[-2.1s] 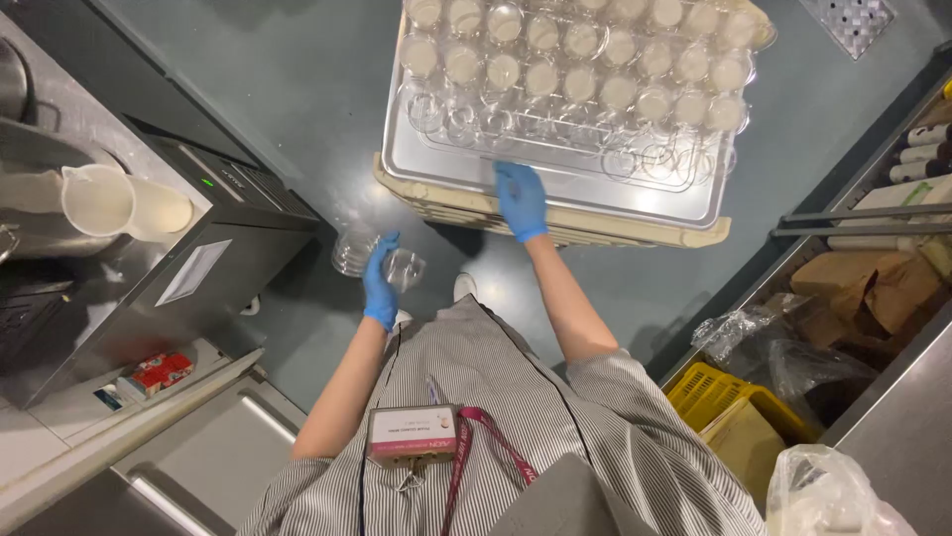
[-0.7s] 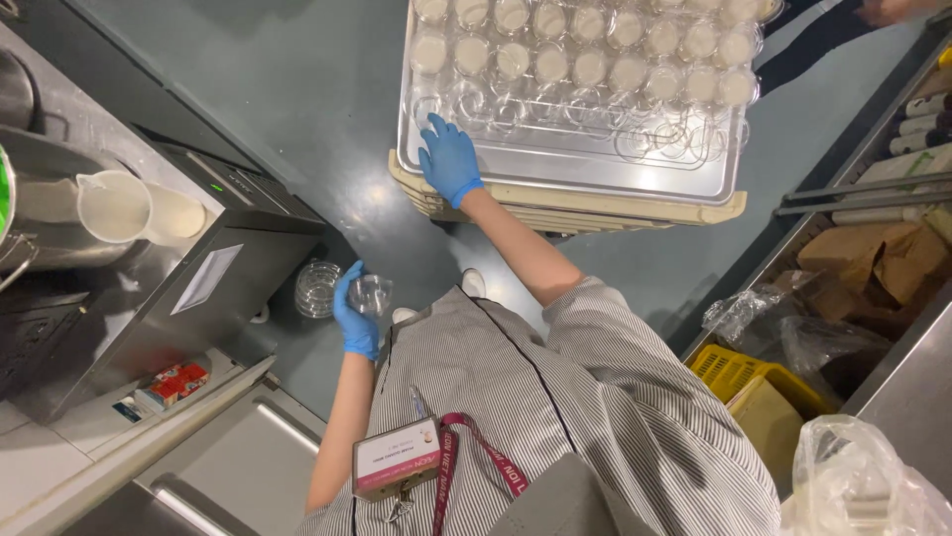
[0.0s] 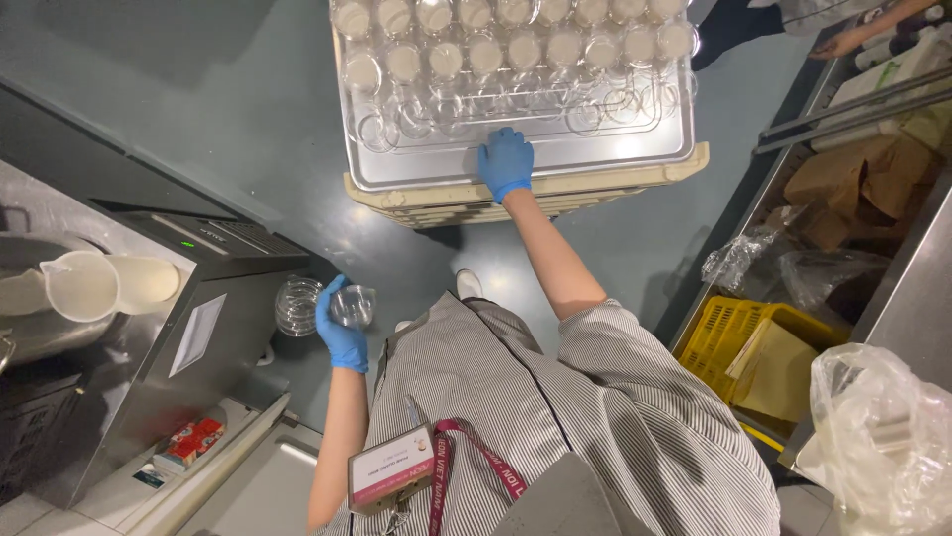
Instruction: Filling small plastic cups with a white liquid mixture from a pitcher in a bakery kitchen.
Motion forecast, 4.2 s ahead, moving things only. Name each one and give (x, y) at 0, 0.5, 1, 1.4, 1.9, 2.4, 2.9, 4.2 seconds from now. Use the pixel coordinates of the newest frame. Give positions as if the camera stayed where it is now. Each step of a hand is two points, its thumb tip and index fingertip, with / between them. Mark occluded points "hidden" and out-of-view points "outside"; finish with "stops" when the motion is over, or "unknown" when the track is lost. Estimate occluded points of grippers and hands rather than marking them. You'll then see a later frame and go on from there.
stack of clear plastic cups: (324, 307) (329, 308) (201, 369) (100, 476) (24, 462) (21, 415) (43, 402) (59, 418)
translucent plastic pitcher: (95, 286) (95, 286) (95, 286) (95, 286) (95, 286) (95, 286) (95, 286) (136, 319)
left hand: (329, 293)/(338, 278) (331, 293)/(343, 284) (240, 325)/(259, 311) (150, 416)/(163, 394) (115, 405)/(106, 395) (100, 382)/(103, 377) (123, 369)/(128, 357) (204, 323)/(214, 339)
right hand: (481, 146)/(492, 142) (579, 139)/(591, 130) (309, 303)/(331, 307) (200, 391)/(182, 370) (135, 369)/(117, 359) (112, 350)/(103, 319) (132, 343)/(135, 318) (11, 216)/(15, 204)

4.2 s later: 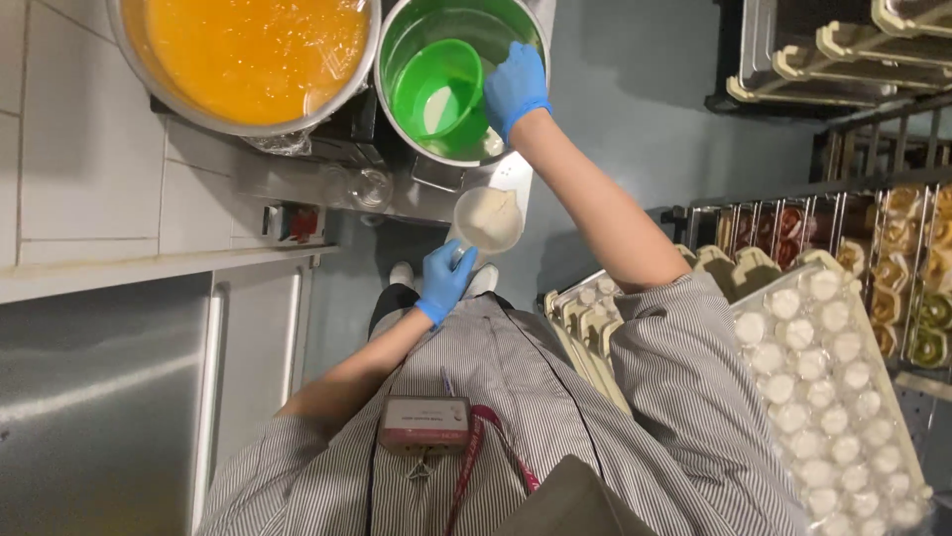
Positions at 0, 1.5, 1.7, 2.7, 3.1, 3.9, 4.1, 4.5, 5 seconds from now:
translucent plastic pitcher: (486, 222) (416, 218) (425, 199) (469, 140) (473, 139) (469, 128) (464, 127) (433, 127) (362, 131)
green plastic scoop: (443, 89) (490, 99) (490, 82) (559, 33) (542, 25) (528, 13) (506, 18) (481, 26) (468, 43)
left hand: (474, 249)/(459, 258) (390, 262)/(391, 262) (395, 239)/(392, 251) (457, 137)/(449, 151) (458, 135)/(444, 154) (442, 138)/(433, 160) (441, 142)/(438, 155) (415, 148)/(403, 175) (340, 186)/(351, 211)
right hand: (496, 95)/(503, 92) (513, 113)/(541, 103) (538, 100)/(551, 112) (661, 95)/(668, 80) (639, 107)/(667, 76) (609, 143)/(648, 113) (600, 150)/(636, 130) (583, 123)/(609, 94) (527, 109)/(540, 94)

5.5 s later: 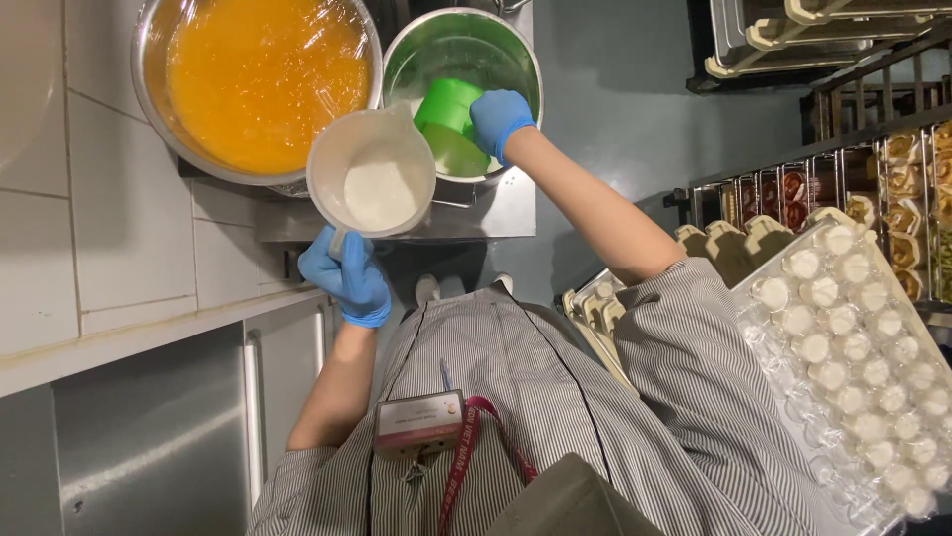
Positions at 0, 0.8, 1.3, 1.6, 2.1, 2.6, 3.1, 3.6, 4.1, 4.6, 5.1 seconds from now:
translucent plastic pitcher: (372, 176) (397, 177) (421, 180) (450, 158) (457, 145) (458, 142) (454, 134) (436, 164) (484, 194) (633, 273) (726, 325)
green plastic scoop: (454, 125) (479, 84) (533, 26) (534, 21) (521, 36) (512, 36) (527, 28) (546, 24) (511, 139) (577, 164) (577, 164)
left hand: (351, 231)/(363, 251) (371, 223)/(373, 248) (397, 201)/(393, 228) (428, 172)/(419, 203) (437, 152)/(424, 187) (434, 155)/(425, 186) (427, 166)/(417, 195) (399, 209)/(405, 235) (437, 236)/(433, 261) (585, 284)/(574, 292) (693, 319)/(667, 327)
right hand: (484, 128)/(488, 126) (552, 109)/(553, 112) (628, 67)/(623, 65) (652, 61)/(650, 48) (639, 94)/(651, 63) (632, 103)/(651, 66) (640, 90)/(640, 67) (628, 86)/(619, 85) (531, 149)/(539, 151) (713, 262)/(695, 258) (683, 397)/(671, 387)

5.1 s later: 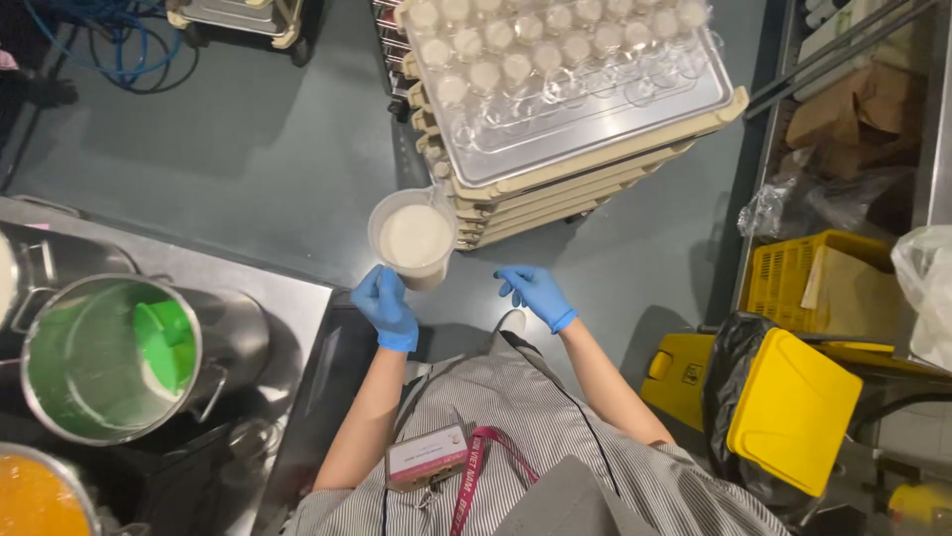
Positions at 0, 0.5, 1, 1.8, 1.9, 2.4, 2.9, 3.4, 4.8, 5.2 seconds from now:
translucent plastic pitcher: (414, 237) (512, 141) (533, 117) (558, 125) (559, 128) (599, 142) (607, 138) (608, 134) (538, 173) (533, 169)
beige trolley with tray of cups: (565, 82) (565, 82) (565, 82) (565, 82) (565, 82) outside (539, 7) (556, 37) (539, 74) (539, 74)
left hand: (387, 271)/(389, 294) (493, 168)/(493, 189) (522, 156)/(521, 160) (560, 178)/(563, 167) (536, 181)/(536, 177) (524, 140)/(528, 116) (535, 157)/(540, 137) (529, 220)/(545, 200) (493, 205)/(466, 175) (491, 203)/(465, 176)
right hand: (505, 276)/(497, 278) (547, 199)/(538, 189) (535, 148)/(532, 146) (562, 162)/(567, 165) (571, 162)/(567, 164) (620, 173)/(611, 179) (639, 166)/(629, 175) (647, 158)/(637, 168) (571, 159)/(586, 178) (563, 153)/(578, 172)

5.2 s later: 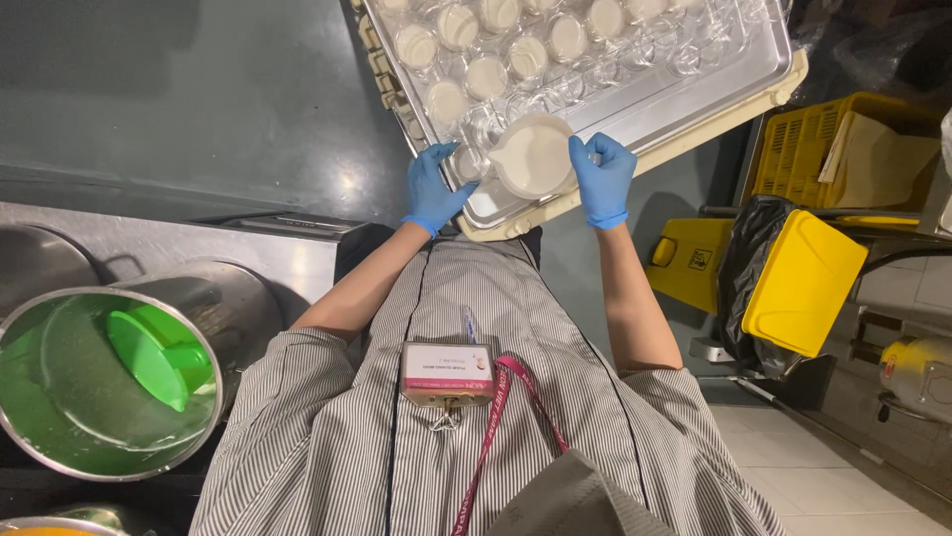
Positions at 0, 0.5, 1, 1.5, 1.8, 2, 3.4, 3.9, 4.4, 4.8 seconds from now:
translucent plastic pitcher: (534, 156) (538, 156) (540, 158) (541, 157) (541, 157) (540, 159) (534, 158) (568, 151) (582, 146) (580, 155)
left hand: (476, 182)/(445, 147) (473, 181)/(450, 143) (472, 180)/(450, 141) (474, 179)/(451, 140) (476, 176)/(452, 138) (476, 180)/(453, 142) (477, 173)/(451, 134) (473, 172)/(447, 136) (476, 173)/(443, 140) (507, 184)/(501, 159)
right hand: (574, 140)/(589, 167) (576, 141)/(590, 165) (576, 147)/(589, 169) (579, 147)/(593, 172) (579, 146)/(592, 169) (577, 146)/(590, 170) (568, 148)/(583, 172) (613, 141)/(624, 171) (625, 137)/(636, 166) (621, 146)/(632, 173)

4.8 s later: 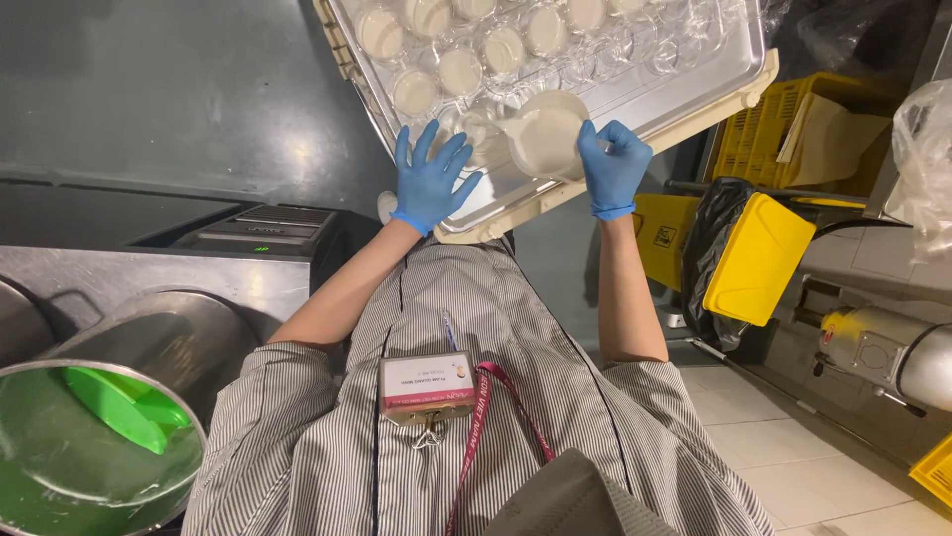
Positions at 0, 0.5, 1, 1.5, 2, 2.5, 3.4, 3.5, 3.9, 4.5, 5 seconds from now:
translucent plastic pitcher: (547, 136) (546, 136) (542, 138) (544, 138) (572, 137) (591, 137) (561, 136) (562, 136) (591, 136) (608, 148) (606, 148)
left hand: (475, 172)/(466, 145) (482, 163)/(461, 114) (490, 162)/(460, 105) (491, 160)/(459, 101) (497, 161)/(461, 101) (499, 159)/(468, 101) (491, 160)/(457, 105) (493, 161)/(459, 103) (508, 160)/(480, 97) (531, 157)/(519, 76) (527, 154)/(524, 70)
right hand: (588, 124)/(601, 150) (585, 127)/(595, 152) (580, 127)/(591, 152) (582, 126)/(591, 150) (615, 128)/(630, 161) (638, 129)/(646, 162) (603, 125)/(613, 154) (607, 126)/(619, 157) (640, 132)/(644, 163) (652, 138)/(657, 168) (646, 136)/(653, 162)

